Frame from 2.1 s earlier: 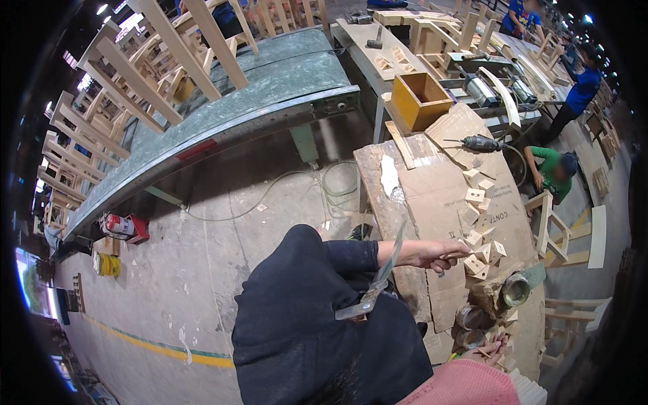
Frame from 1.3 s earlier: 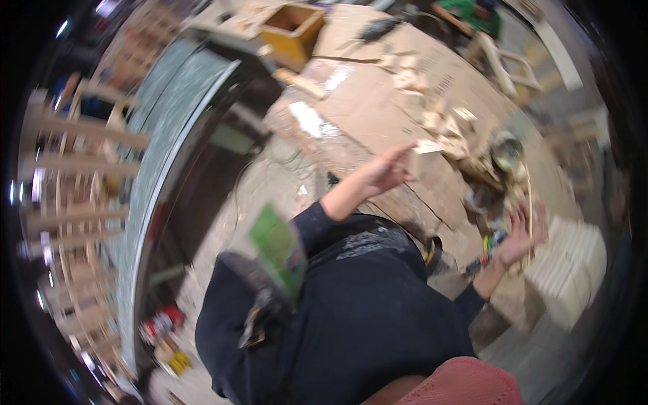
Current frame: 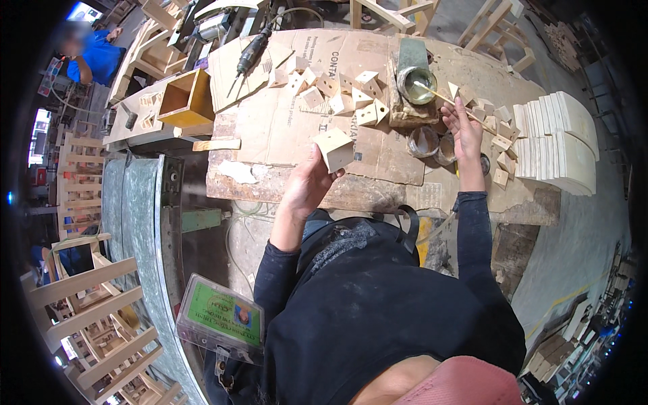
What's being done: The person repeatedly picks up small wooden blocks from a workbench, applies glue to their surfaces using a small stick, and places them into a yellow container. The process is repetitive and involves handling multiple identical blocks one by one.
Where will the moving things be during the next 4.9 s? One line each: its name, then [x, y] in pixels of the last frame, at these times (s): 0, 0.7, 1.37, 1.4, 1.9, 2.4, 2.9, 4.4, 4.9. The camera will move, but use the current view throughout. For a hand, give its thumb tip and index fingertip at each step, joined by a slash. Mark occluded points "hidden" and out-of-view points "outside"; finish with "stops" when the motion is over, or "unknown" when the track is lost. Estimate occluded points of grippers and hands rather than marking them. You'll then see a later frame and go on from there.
thin wooden glue stick: [470, 114] [427, 125] [424, 122] [424, 122] [426, 130] [420, 132] [424, 138] [415, 141] [423, 130]
triangular wooden block with holes: [335, 150] [356, 136] [354, 137] [354, 137] [352, 137] [352, 138] [351, 138] [346, 138] [333, 135]
left hand: [314, 144]/[337, 136] [334, 136]/[363, 128] [332, 135]/[362, 123] [332, 135]/[362, 123] [329, 131]/[360, 120] [326, 127]/[361, 115] [325, 127]/[359, 113] [320, 129]/[353, 111] [324, 138]/[340, 106]
right hand: [457, 102]/[453, 102] [433, 122]/[426, 121] [438, 124]/[435, 120] [437, 124]/[435, 120] [437, 131]/[436, 126] [437, 132]/[439, 128] [440, 137]/[443, 134] [433, 143]/[436, 138] [441, 133]/[442, 133]

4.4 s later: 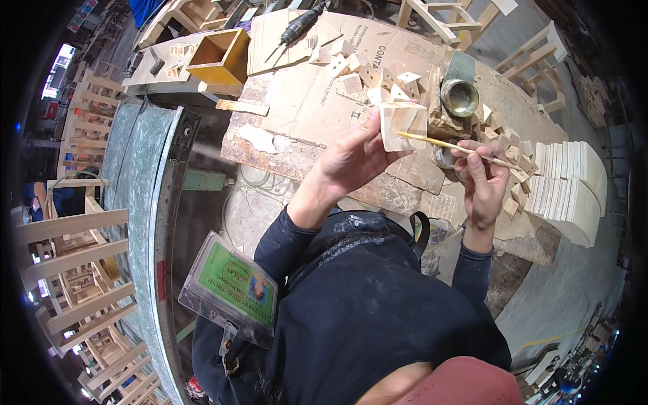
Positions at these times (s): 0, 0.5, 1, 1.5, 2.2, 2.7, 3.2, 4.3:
thin wooden glue stick: [458, 149] [469, 140] [447, 146] [424, 102] [308, 56] [304, 53] [306, 51] [322, 56]
triangular wooden block with holes: [403, 127] [392, 120] [380, 98] [238, 65] [169, 78] [190, 52] [201, 45] [185, 41]
left hand: [376, 112]/[407, 104] [380, 121]/[395, 96] [371, 109]/[377, 81] [235, 72]/[242, 69] [176, 81]/[163, 79] [197, 49]/[192, 54] [204, 44]/[202, 49] [207, 50]/[207, 47]
right hand: [474, 155]/[478, 151] [484, 148]/[484, 148] [450, 159]/[457, 154] [425, 111]/[426, 110] [311, 59]/[312, 58] [305, 56]/[304, 54] [307, 55]/[307, 54] [324, 59]/[324, 56]

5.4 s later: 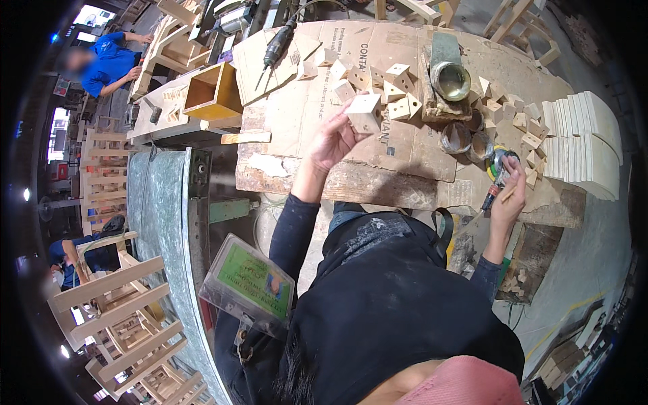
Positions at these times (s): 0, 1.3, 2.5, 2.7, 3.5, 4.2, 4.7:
thin wooden glue stick: [514, 188] [523, 168] [459, 162] [470, 169] [525, 166] [484, 100] [486, 107]
triangular wooden block with holes: [364, 112] [391, 166] [403, 173] [405, 173] [410, 153] [395, 144] [395, 143]
air sander with yellow-green disc: [500, 165] [501, 162] [430, 176] [438, 178] [486, 187] stops
left hand: [345, 107]/[364, 96] [396, 162]/[394, 153] [405, 183]/[409, 166] [403, 185]/[409, 168] [401, 142]/[414, 146] [377, 137]/[396, 140] [377, 134]/[396, 136]
right hand: [516, 172]/[512, 159] [498, 162]/[519, 158] [429, 181]/[446, 160] [436, 185]/[455, 164] [521, 151]/[520, 136] [479, 97]/[479, 96] [488, 106]/[484, 103]

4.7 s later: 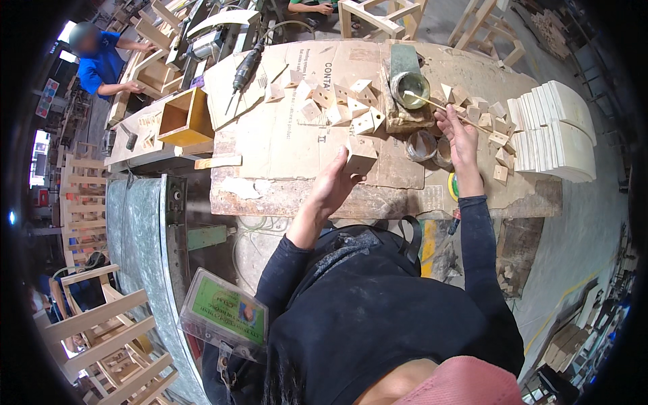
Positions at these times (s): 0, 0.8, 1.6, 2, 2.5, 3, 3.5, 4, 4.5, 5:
thin wooden glue stick: [449, 111] [438, 129] [436, 139] [435, 128] [437, 129] [436, 132] [430, 135] [424, 108] [319, 77] [277, 88]
triangular wooden block with holes: [360, 156] [367, 138] [363, 135] [369, 142] [363, 140] [358, 140] [356, 138] [320, 128] [169, 150] [156, 144]
left hand: [342, 148]/[362, 149] [343, 133]/[372, 128] [339, 133]/[369, 122] [342, 127]/[375, 119] [336, 132]/[366, 121] [332, 132]/[362, 119] [330, 131]/[360, 117] [297, 126]/[328, 108] [171, 155]/[178, 147] [163, 139]/[158, 150]
right hand: [450, 110]/[446, 108] [440, 128]/[434, 126] [444, 138]/[441, 135] [445, 130]/[444, 126] [444, 131]/[445, 126] [443, 134]/[445, 127] [436, 137]/[439, 132] [438, 116]/[440, 108] [327, 75]/[329, 73] [278, 84]/[282, 82]

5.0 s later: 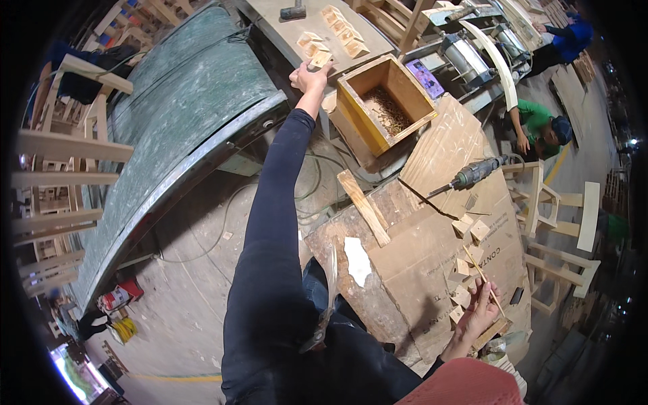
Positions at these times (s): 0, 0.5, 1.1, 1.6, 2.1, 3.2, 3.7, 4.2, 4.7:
thin wooden glue stick: [484, 280] [487, 286] [487, 369] outside [446, 386] [444, 385] [436, 383] [439, 391] [464, 400]
triangular wooden block with holes: [479, 231] [479, 231] [480, 232] [485, 268] [450, 350] [424, 350] [418, 343] [424, 348] [434, 351]
air sander with yellow-green disc: [436, 375] [436, 375] [436, 375] [436, 375] [440, 379] [441, 380] [429, 382] [435, 390] outside
left hand: [332, 65]/[310, 63] [319, 63]/[293, 58] [472, 231]/[491, 224] [491, 285]/[494, 265] [448, 368]/[461, 349] [422, 357]/[432, 351] [414, 352]/[427, 349] [417, 359]/[429, 352] [442, 355]/[441, 353]
right hand: [489, 285]/[490, 283] [492, 291]/[494, 287] [486, 382]/[487, 374] outside/[460, 404] [443, 377]/[452, 378] [440, 372]/[451, 378] [421, 376]/[439, 377] [430, 379]/[444, 383] [463, 397]/[473, 389]

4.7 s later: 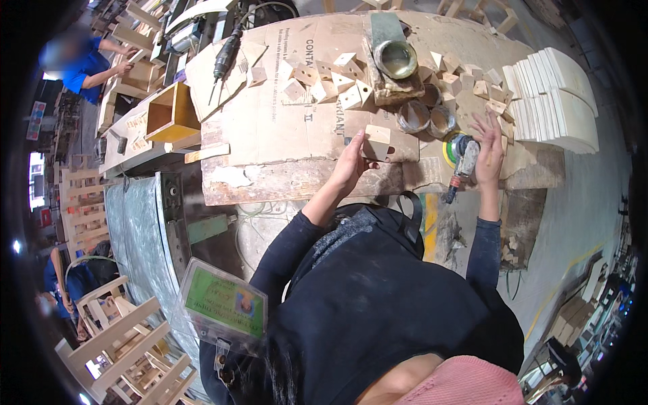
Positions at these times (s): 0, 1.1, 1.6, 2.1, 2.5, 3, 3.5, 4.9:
thin wooden glue stick: [496, 132] [434, 72] [448, 82] [433, 93] [434, 99] [431, 105] [423, 103] [433, 64]
triangular wooden block with holes: [376, 143] [348, 124] [349, 109] [360, 108] [356, 107] [353, 106] [355, 112] [307, 118]
left hand: [364, 133]/[380, 134] [328, 125]/[350, 121] [329, 109]/[351, 104] [332, 112]/[360, 99] [326, 109]/[359, 102] [323, 109]/[353, 91] [321, 106]/[357, 91] [279, 121]/[305, 100]
right hand: [485, 129]/[485, 112] [443, 72]/[438, 71] [449, 74]/[439, 72] [435, 90]/[430, 89] [441, 98]/[436, 95] [440, 104]/[437, 100] [434, 102]/[433, 97] [433, 66]/[432, 63]

